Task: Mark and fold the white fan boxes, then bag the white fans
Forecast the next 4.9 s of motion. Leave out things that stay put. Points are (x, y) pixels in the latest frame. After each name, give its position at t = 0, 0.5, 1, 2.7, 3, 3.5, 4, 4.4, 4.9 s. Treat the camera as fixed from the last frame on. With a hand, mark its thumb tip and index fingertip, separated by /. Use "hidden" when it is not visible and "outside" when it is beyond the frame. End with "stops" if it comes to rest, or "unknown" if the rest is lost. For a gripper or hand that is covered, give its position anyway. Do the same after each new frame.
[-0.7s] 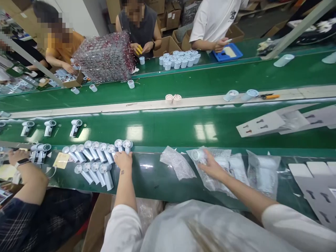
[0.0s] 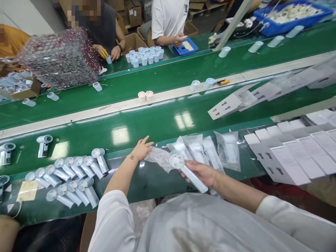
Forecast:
white handheld fan: (186, 171) (188, 192) (203, 202) outside outside outside hidden hidden hidden
white fan box: (266, 160) (266, 160) (266, 160) (278, 140) (291, 130) (322, 133) (302, 127) (299, 83) (333, 79)
white fan box: (284, 157) (284, 157) (284, 157) (284, 157) (284, 157) (284, 157) (249, 136) (243, 137) (249, 134)
bubble wrap bag: (159, 157) (170, 169) (162, 164) (275, 121) (308, 126) hidden hidden hidden hidden
left hand: (146, 151)/(152, 153) (161, 171)/(161, 174) (168, 182)/(170, 179) (282, 109)/(264, 106) (331, 126)/(322, 118) (319, 135)/(316, 133) (286, 143)/(280, 143) (267, 94)/(259, 97) (241, 157)/(249, 157)
right hand: (185, 165)/(180, 165) (178, 183)/(173, 180) (183, 187)/(181, 176) (300, 131)/(294, 131) (296, 131)/(287, 137) (301, 141)/(297, 139) (335, 141)/outside (302, 143)/(292, 119) (294, 142)/(291, 121)

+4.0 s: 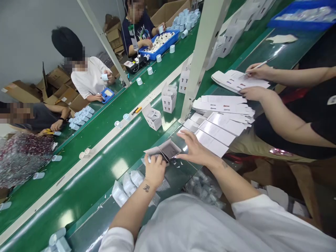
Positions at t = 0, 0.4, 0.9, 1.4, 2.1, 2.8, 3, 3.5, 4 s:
white fan in bubble bag: (163, 185) (163, 185) (155, 171) (148, 161) (157, 155) hidden hidden hidden hidden
white fan in bubble bag: (138, 179) (138, 179) (138, 179) (138, 179) (138, 179) (138, 179) (138, 179) (144, 184) (144, 184)
white fan box: (156, 154) (134, 132) (141, 128) stops
white fan box: (171, 149) (168, 152) (167, 151) (163, 151) (157, 154) (108, 148) (111, 145) (164, 110) (164, 110)
white fan box: (206, 139) (206, 139) (206, 139) (206, 139) (206, 139) (200, 144) (173, 162) (142, 172) (168, 191)
white fan box: (213, 131) (213, 131) (213, 131) (213, 131) (213, 131) (208, 135) (189, 146) (165, 154) hidden
left hand: (160, 165)/(162, 165) (137, 135)/(139, 136) (159, 180)/(167, 175) (145, 169)/(140, 161) (159, 165)/(160, 158) (110, 150)/(110, 151) (113, 149)/(114, 149) (149, 195)/(156, 192) (127, 201)/(126, 189)
right hand: (176, 156)/(174, 136) (173, 158)/(164, 140) (170, 158)/(165, 142) (162, 163)/(157, 141) (168, 155)/(160, 142) (187, 125)/(195, 126) (178, 153)/(182, 144) (155, 164)/(160, 161) unknown

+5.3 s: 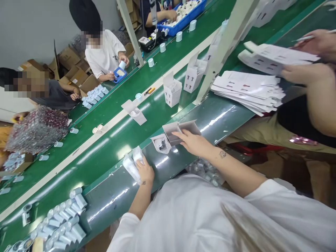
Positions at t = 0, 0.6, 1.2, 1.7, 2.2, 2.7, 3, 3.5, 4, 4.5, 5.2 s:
white fan in bubble bag: (140, 160) (181, 131) (180, 133) (180, 134) hidden hidden hidden hidden hidden hidden hidden
white fan box: (161, 144) (161, 144) (161, 144) (161, 144) (163, 143) (151, 145) (130, 139) (116, 133) (117, 130) (120, 128) (126, 126)
white fan box: (173, 132) (184, 126) (185, 128) (183, 134) (176, 136) (174, 134) (156, 128) (131, 125) (138, 121) (138, 120) (143, 114)
left hand: (151, 166)/(145, 157) (168, 148)/(174, 139) (178, 140)/(178, 141) (144, 134)/(141, 134) (158, 138)/(157, 135) (145, 140)/(147, 143) (121, 135)/(122, 138) (109, 130)/(109, 130) (135, 128)/(131, 123) (134, 126)/(132, 124) (125, 155)/(117, 153)
right hand: (182, 142)/(174, 134) (184, 136)/(182, 132) (188, 137)/(181, 136) (187, 132)/(183, 115) (171, 140)/(157, 120) (172, 128)/(172, 129) (151, 121)/(158, 122) (126, 117)/(117, 119) (129, 117)/(129, 120) (134, 113)/(129, 116) (143, 120)/(139, 107)

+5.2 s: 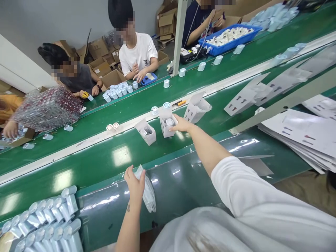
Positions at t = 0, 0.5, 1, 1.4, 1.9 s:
white handheld fan: (147, 190) (145, 188) (146, 187) (143, 189) (192, 188)
white fan box: (167, 123) (178, 117) stops
white fan box: (257, 167) (257, 167) (240, 162) (237, 169) (198, 186)
bubble wrap bag: (147, 190) (145, 188) (146, 187) (143, 189) (192, 188)
left hand: (142, 168)/(132, 162) (146, 133)/(148, 134) (153, 181)/(141, 172) (145, 197)/(139, 184) (182, 210)/(183, 197)
right hand: (170, 131)/(169, 115) (185, 159)/(182, 144) (248, 149)/(244, 149) (229, 154)/(236, 161) (192, 172)/(189, 176)

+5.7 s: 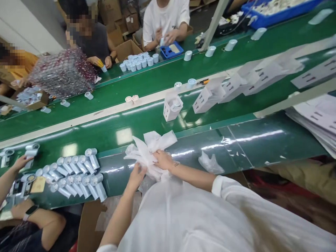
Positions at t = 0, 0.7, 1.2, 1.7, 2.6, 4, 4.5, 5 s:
bunch of bubble wrap bags: (150, 154) (165, 146) (146, 148) (156, 148) (153, 146) (133, 153) (133, 158) (143, 151)
bubble wrap bag: (211, 163) (211, 163) (211, 163) (208, 126) (163, 123) (154, 132) stops
white handheld fan: (99, 187) (99, 187) (110, 173) (122, 157) (148, 145) (139, 146) (152, 152) (163, 147)
white handheld fan: (92, 188) (92, 188) (105, 170) (119, 150) (163, 149) hidden hidden hidden
left hand: (145, 166)/(141, 164) (155, 157)/(157, 150) unknown
right hand: (153, 164)/(152, 157) (185, 154)/(194, 145) (168, 162)/(165, 151) (214, 136)/(217, 131) (168, 126)/(166, 118) (132, 141)/(131, 145) (147, 149)/(144, 147) (162, 144)/(157, 143)

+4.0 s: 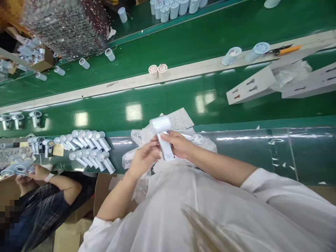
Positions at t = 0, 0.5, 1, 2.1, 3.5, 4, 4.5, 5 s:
bunch of bubble wrap bags: (158, 146) (152, 147) (166, 142) (179, 144) stops
white handheld fan: (164, 137) (181, 148) (194, 142) (185, 154) hidden (245, 139) (231, 139) (231, 139)
bubble wrap bag: hidden hidden hidden (168, 162) (259, 186) (244, 136) (234, 139) (234, 139)
white handheld fan: (107, 162) (107, 162) (107, 162) (107, 162) (107, 162) (107, 157) (173, 126) (272, 179)
left hand: (154, 148)/(154, 146) (141, 164)/(140, 163) (148, 119)/(138, 116) (165, 144)/(166, 145) (262, 209)/(280, 227) (114, 133)/(112, 138) (200, 141)/(190, 144) (216, 162)/(217, 165)
right hand: (161, 134)/(156, 137) (182, 149)/(174, 143) (199, 142)/(189, 139) (191, 158)/(178, 146) (257, 159)/(231, 163) (236, 155)/(235, 150) (242, 140)/(229, 140) (298, 177)/(283, 178)

